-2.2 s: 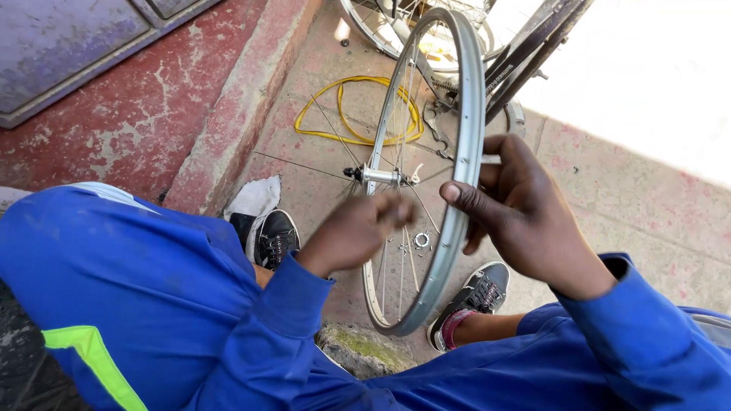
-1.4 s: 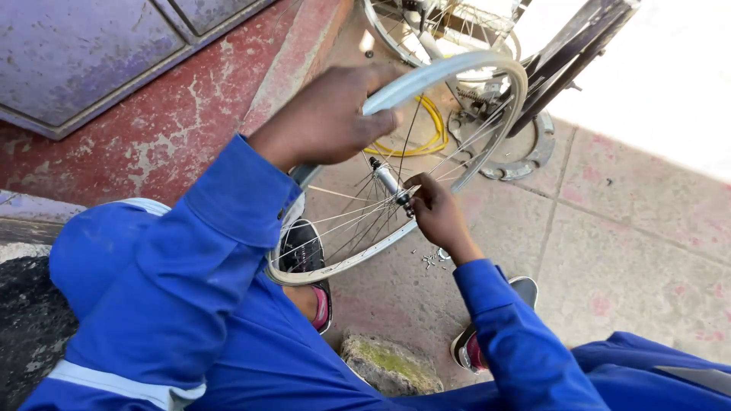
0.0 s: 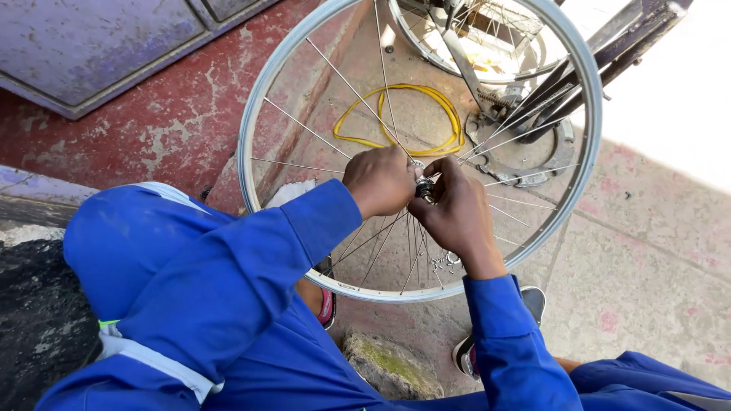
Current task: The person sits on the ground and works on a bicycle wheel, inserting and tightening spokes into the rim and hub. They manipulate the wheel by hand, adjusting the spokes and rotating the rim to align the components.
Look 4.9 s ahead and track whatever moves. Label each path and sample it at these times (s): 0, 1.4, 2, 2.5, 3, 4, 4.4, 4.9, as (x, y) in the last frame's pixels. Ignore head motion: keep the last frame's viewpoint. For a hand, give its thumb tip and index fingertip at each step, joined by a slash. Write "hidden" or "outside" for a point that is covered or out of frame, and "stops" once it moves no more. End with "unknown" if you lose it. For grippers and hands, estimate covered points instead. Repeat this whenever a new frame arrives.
silver spoked bicycle wheel without tire: (420, 154) (438, 157) (418, 162) (444, 167) (444, 148) stops
left hand: (412, 168)/(397, 173) (434, 176)/(416, 194) (432, 190)/(419, 173) (447, 177)/(432, 180) (436, 158)/(423, 159) (437, 164)/(427, 169) stops
right hand: (410, 198)/(424, 179) (456, 168)/(447, 175) (484, 152)/(470, 159) (514, 174)/(501, 180) (470, 210)/(459, 189) (436, 230)/(424, 215) (435, 210)/(424, 199) (472, 216)/(463, 212)

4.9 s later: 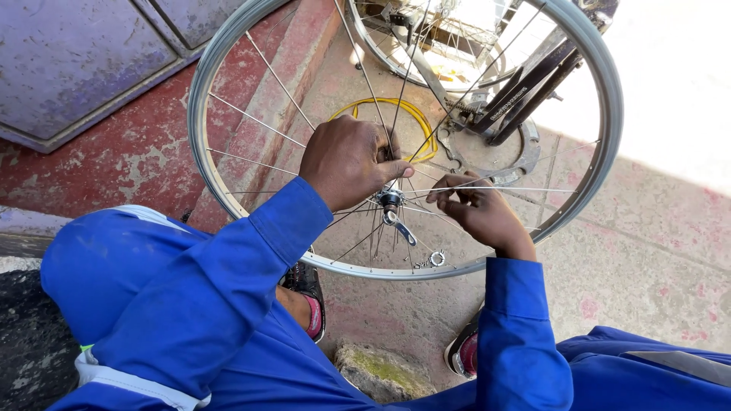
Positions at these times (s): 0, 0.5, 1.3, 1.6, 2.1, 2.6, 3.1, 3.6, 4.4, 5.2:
silver spoked bicycle wheel without tire: (403, 148) (405, 150) (391, 162) (396, 164) (395, 169) (400, 180) (407, 187) stops
left hand: (401, 166)/(389, 170) (405, 169)/(393, 172) (396, 181)/(387, 180) (398, 185)/(390, 185) (397, 189)/(389, 187) (387, 196)/(384, 195) (396, 211)/(389, 198) (412, 212)/(406, 190) (407, 201)/(402, 199) (407, 205)/(401, 202)
right hand: (442, 209)/(433, 206) (440, 158)/(517, 136) (431, 211)/(415, 181) (432, 219)/(412, 181) (434, 201)/(412, 169) (429, 202)/(406, 185) (424, 214)/(405, 195) (421, 201)/(415, 186) (433, 181)/(421, 183) (404, 194)/(401, 195)

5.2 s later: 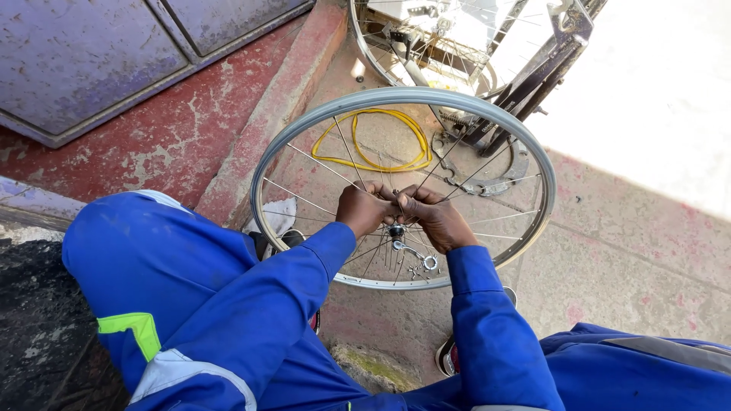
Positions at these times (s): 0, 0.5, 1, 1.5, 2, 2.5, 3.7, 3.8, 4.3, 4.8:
silver spoked bicycle wheel without tire: (401, 192) (402, 192) (403, 192) (378, 185) (420, 189) (417, 236) (436, 194) (433, 195) (405, 197) (398, 198)
left hand: (400, 208)/(394, 206) (399, 206)/(397, 200) (401, 217)/(407, 200) (401, 190)/(401, 191) (423, 194)/(420, 195) (427, 208)/(408, 216) (380, 83)/(393, 58) (394, 106)/(401, 83) (396, 177)/(423, 142) (401, 173)/(417, 143)
right hand: (397, 197)/(394, 198) (408, 204)/(416, 198) (401, 201)/(416, 189) (426, 164)/(438, 164) (421, 160)/(425, 169) (428, 175)/(426, 185) (453, 159)/(441, 153) (450, 161)/(441, 160) (425, 181)/(421, 182) (418, 180)/(413, 176)

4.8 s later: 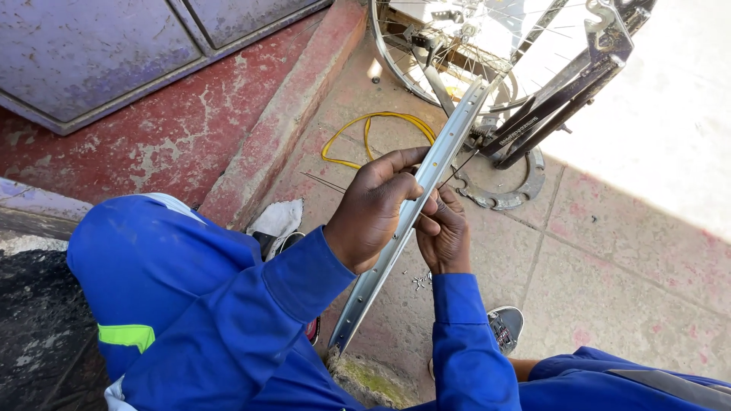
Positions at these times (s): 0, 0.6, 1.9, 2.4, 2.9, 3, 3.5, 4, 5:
silver spoked bicycle wheel without tire: (413, 211) (413, 213) (418, 214) (417, 208) (424, 209) (426, 209) (424, 206) (427, 204) (416, 230)
left hand: (422, 188)/(439, 156) (421, 201)/(442, 171) (435, 192)/(452, 172) (423, 193)/(445, 177) (429, 193)/(450, 171) (432, 195)/(452, 172) (430, 197)/(449, 176) (433, 203)/(453, 184) (440, 228)/(455, 217)
right hand: (435, 192)/(429, 188) (436, 195)/(435, 194) (441, 197)/(441, 192) (475, 223)/(471, 220) (418, 285)/(426, 280) (420, 283)/(420, 281) (433, 276)/(422, 272) (424, 267)/(417, 262) (550, 68)/(575, 95)

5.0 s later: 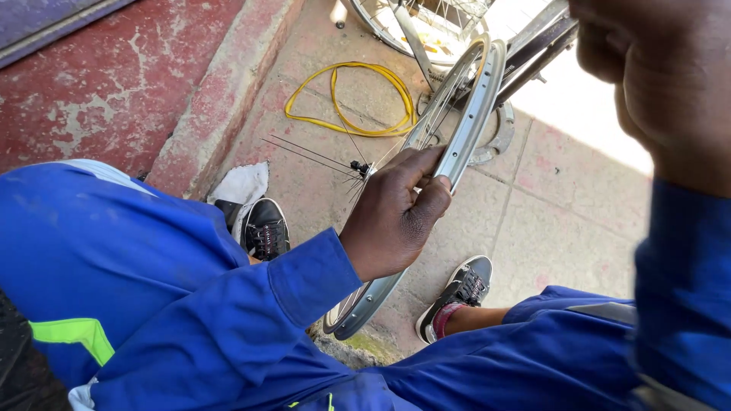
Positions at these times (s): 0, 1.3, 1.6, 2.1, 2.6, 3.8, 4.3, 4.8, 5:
silver spoked bicycle wheel without tire: (415, 188) (401, 198) stops
left hand: (444, 184)/(457, 172) (435, 216)/(448, 176) (435, 218)/(449, 189) (435, 201)/(446, 192) (442, 195)/(447, 191) (439, 195)/(451, 190) (439, 192)/(448, 195) (442, 194)/(451, 188) (435, 201)/(450, 186)
right hand: outside/(605, 24) (457, 192)/(453, 179) (456, 197)/(456, 185) (454, 202)/(457, 191) (441, 188)/(451, 183) (447, 192)/(452, 188) (443, 195)/(449, 192) (455, 194)/(453, 190) (451, 192)/(450, 185)

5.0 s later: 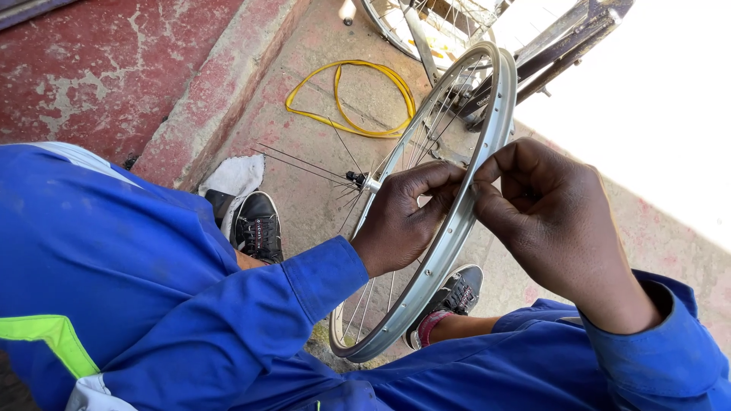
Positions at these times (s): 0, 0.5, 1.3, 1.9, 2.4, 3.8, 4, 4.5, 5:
silver spoked bicycle wheel without tire: (420, 200) (420, 200) (416, 199) (417, 170) (416, 167) stops
left hand: (455, 204)/(473, 190) (460, 191)/(469, 188) (465, 201)/(473, 191) (463, 201)/(468, 188) (464, 196)/(465, 187) (462, 186)/(469, 187) (459, 179)/(468, 188) (458, 194)/(463, 178) (451, 181)/(471, 181)
right hand: (478, 197)/(478, 190) (475, 193)/(474, 186) (473, 207)/(471, 193) (482, 207)/(487, 193) (482, 209)/(492, 198) (479, 196)/(463, 183) (486, 193)/(462, 182) (474, 190)/(465, 183) (478, 169)/(470, 199)

